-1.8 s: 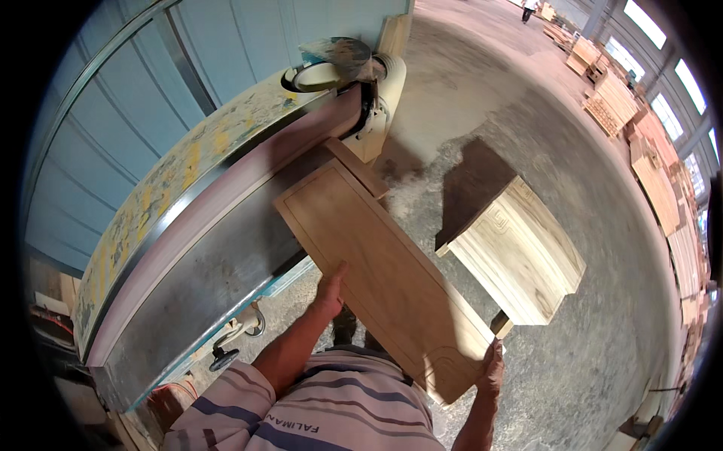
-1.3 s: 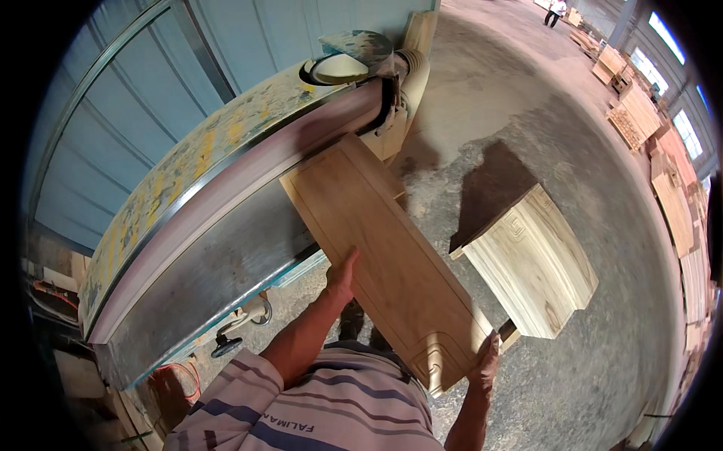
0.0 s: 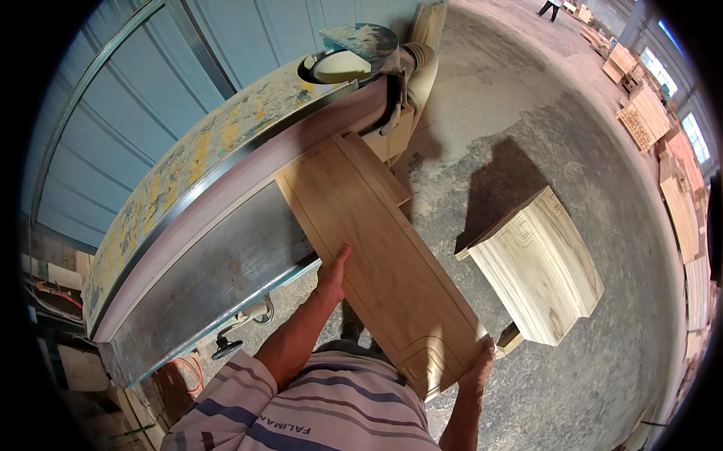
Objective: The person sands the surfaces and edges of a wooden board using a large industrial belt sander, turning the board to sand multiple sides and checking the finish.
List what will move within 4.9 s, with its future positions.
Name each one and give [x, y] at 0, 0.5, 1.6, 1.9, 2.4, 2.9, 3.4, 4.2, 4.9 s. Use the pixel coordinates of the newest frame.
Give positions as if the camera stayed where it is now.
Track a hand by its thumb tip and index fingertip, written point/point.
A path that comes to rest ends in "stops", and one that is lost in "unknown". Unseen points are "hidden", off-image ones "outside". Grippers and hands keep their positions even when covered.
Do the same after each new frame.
wooden board with carved pattern: [382, 262] [380, 263] [388, 271] [398, 301] [403, 298] [436, 250] [436, 326] [436, 343] [447, 341]
left hand: [347, 247]/[350, 246] [347, 248]/[350, 246] [337, 242]/[350, 240] [340, 274]/[351, 276] [331, 245]/[341, 235] [388, 266]/[390, 243] [393, 321]/[393, 304] [396, 340]/[400, 324] [404, 335]/[405, 319]
right hand: [495, 346]/[481, 332] [494, 346]/[481, 334] [472, 336]/[466, 334] [478, 365]/[485, 355] [502, 374]/[483, 369] [518, 352]/[505, 338] [531, 358]/[519, 330] [516, 361]/[510, 345] [526, 368]/[515, 350]

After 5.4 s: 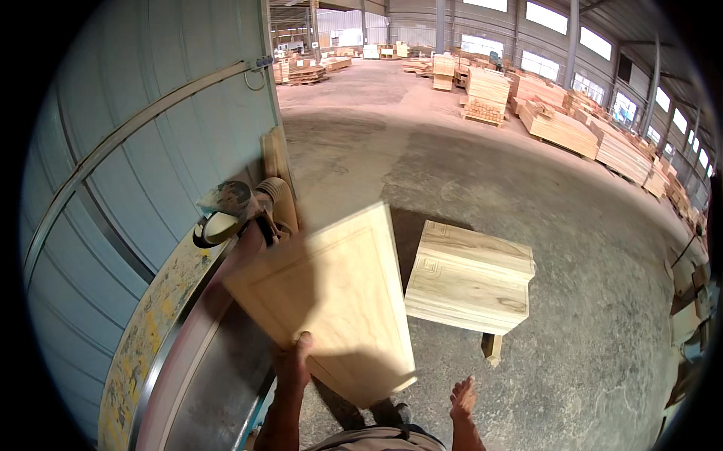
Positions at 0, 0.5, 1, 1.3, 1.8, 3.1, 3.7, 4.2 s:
wooden board with carved pattern: [333, 304] [330, 340] [378, 369] [369, 376] [352, 365] [329, 363] [334, 358] [346, 359]
left hand: [305, 339]/[297, 328] [255, 349]/[268, 331] [289, 374]/[302, 363] [287, 378]/[298, 371] [315, 372]/[320, 367] [284, 359]/[296, 354] [296, 375]/[283, 358] [294, 373]/[283, 360]
right hand: [473, 377]/[461, 384] [504, 364]/[485, 357] [511, 356]/[499, 353] [497, 358]/[487, 355] [478, 354]/[467, 351] [443, 372]/[437, 369] [429, 368]/[423, 364] [439, 373]/[432, 365]

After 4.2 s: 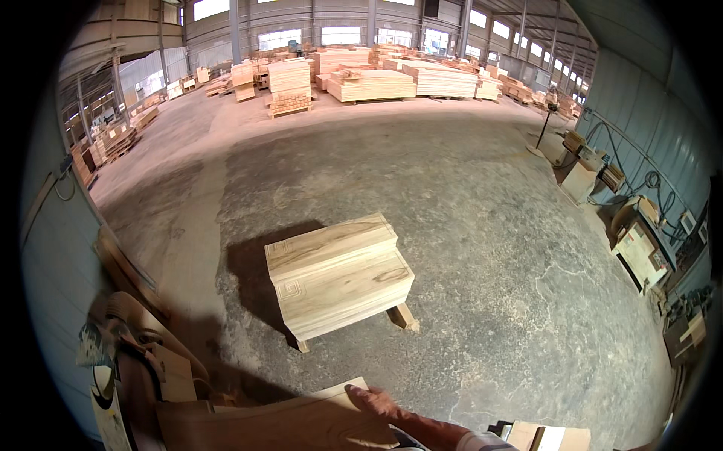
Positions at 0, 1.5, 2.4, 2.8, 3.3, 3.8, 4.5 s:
wooden board with carved pattern: [277, 428] [271, 427] [271, 429] [268, 431] [187, 398] [294, 413] [312, 411]
left hand: outside outside outside outside [221, 447]/[212, 436] [298, 448]/[289, 440] [304, 445]/[293, 434]
right hand: [361, 389]/[349, 387] [357, 391]/[344, 388] [352, 388]/[340, 390] [355, 384]/[343, 391] [343, 350]/[333, 350] [353, 346]/[332, 345] [382, 342]/[345, 343]

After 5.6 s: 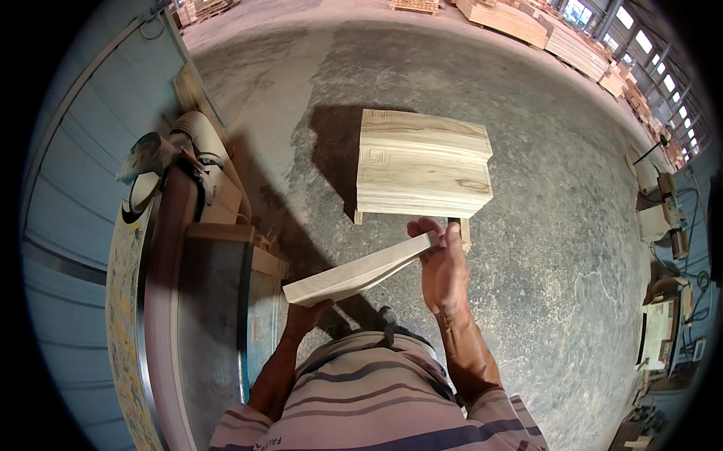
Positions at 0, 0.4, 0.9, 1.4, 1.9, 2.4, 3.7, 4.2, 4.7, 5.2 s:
wooden board with carved pattern: [359, 277] [355, 271] [274, 216] [310, 267] [310, 287] [299, 282] [306, 280] [291, 230] [292, 202] [394, 167]
left hand: [331, 305]/[324, 288] [332, 304]/[322, 285] [301, 284]/[287, 260] [288, 304]/[291, 290] [278, 308]/[280, 300] [280, 302]/[283, 299] [257, 317]/[264, 306] [226, 272]/[241, 257] [224, 237]/[232, 220] [316, 233]/[310, 223]
right hand: [449, 229]/[422, 222] [456, 218]/[429, 205] [488, 193]/[503, 182] [485, 246]/[470, 244] [456, 259]/[446, 254] [436, 261]/[421, 263] [402, 278]/[396, 278] [458, 240]/[435, 246] [446, 269]/[429, 272] [602, 239]/[603, 226]

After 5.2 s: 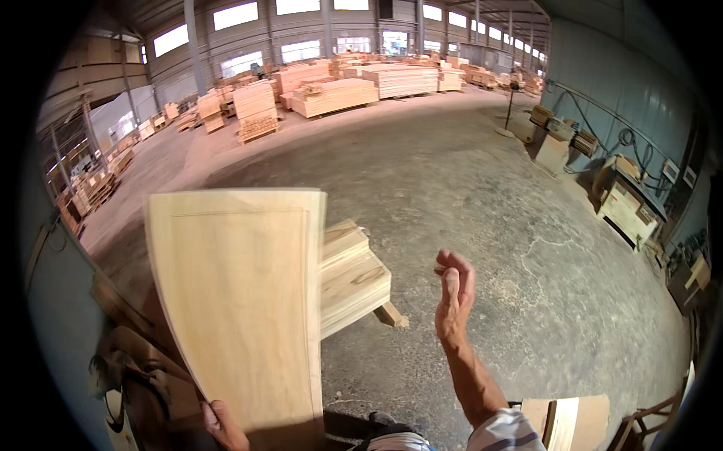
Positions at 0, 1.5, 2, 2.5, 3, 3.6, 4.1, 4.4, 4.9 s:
wooden board with carved pattern: [249, 333] [320, 437] [306, 440] [284, 444] [274, 446] [272, 445] [270, 444] [278, 443] [288, 440]
left hand: [220, 407]/[218, 400] [306, 408]/[290, 416] outside outside outside outside outside outside outside
right hand: [444, 276]/[446, 256] [407, 323]/[403, 332] [378, 332]/[372, 340] [367, 352]/[359, 360] [356, 368]/[350, 370] [355, 371]/[349, 376] [358, 372]/[352, 375] [357, 373]/[351, 379] [365, 370]/[360, 372]

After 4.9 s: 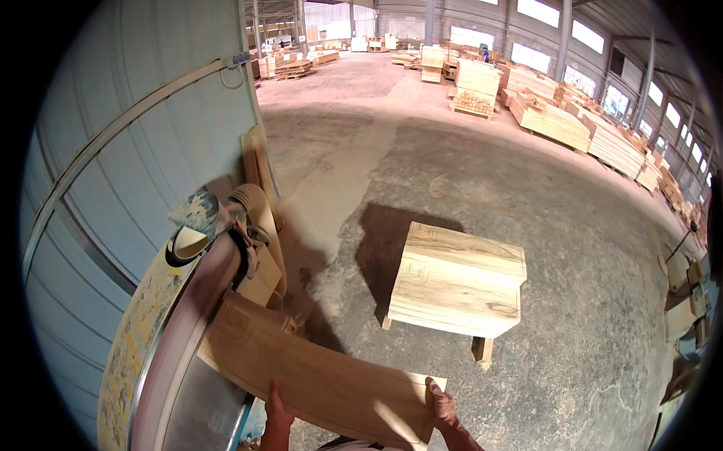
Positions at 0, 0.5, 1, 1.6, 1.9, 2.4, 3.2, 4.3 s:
wooden board with carved pattern: [320, 381] [308, 378] [308, 377] [310, 376] [310, 377] [318, 382] [308, 323] [388, 391]
left hand: [272, 382]/[280, 378] [263, 379]/[272, 375] [261, 381]/[272, 377] [264, 378]/[274, 374] [263, 377]/[272, 373] [276, 388]/[289, 383] [298, 365]/[292, 347] [350, 408]/[348, 395]
right hand: [434, 385]/[426, 381] [424, 383]/[414, 380] [424, 384]/[416, 382] [424, 382]/[417, 380] [424, 381]/[415, 380] [436, 387]/[434, 380] [459, 374]/[450, 377] [465, 366]/[455, 355]

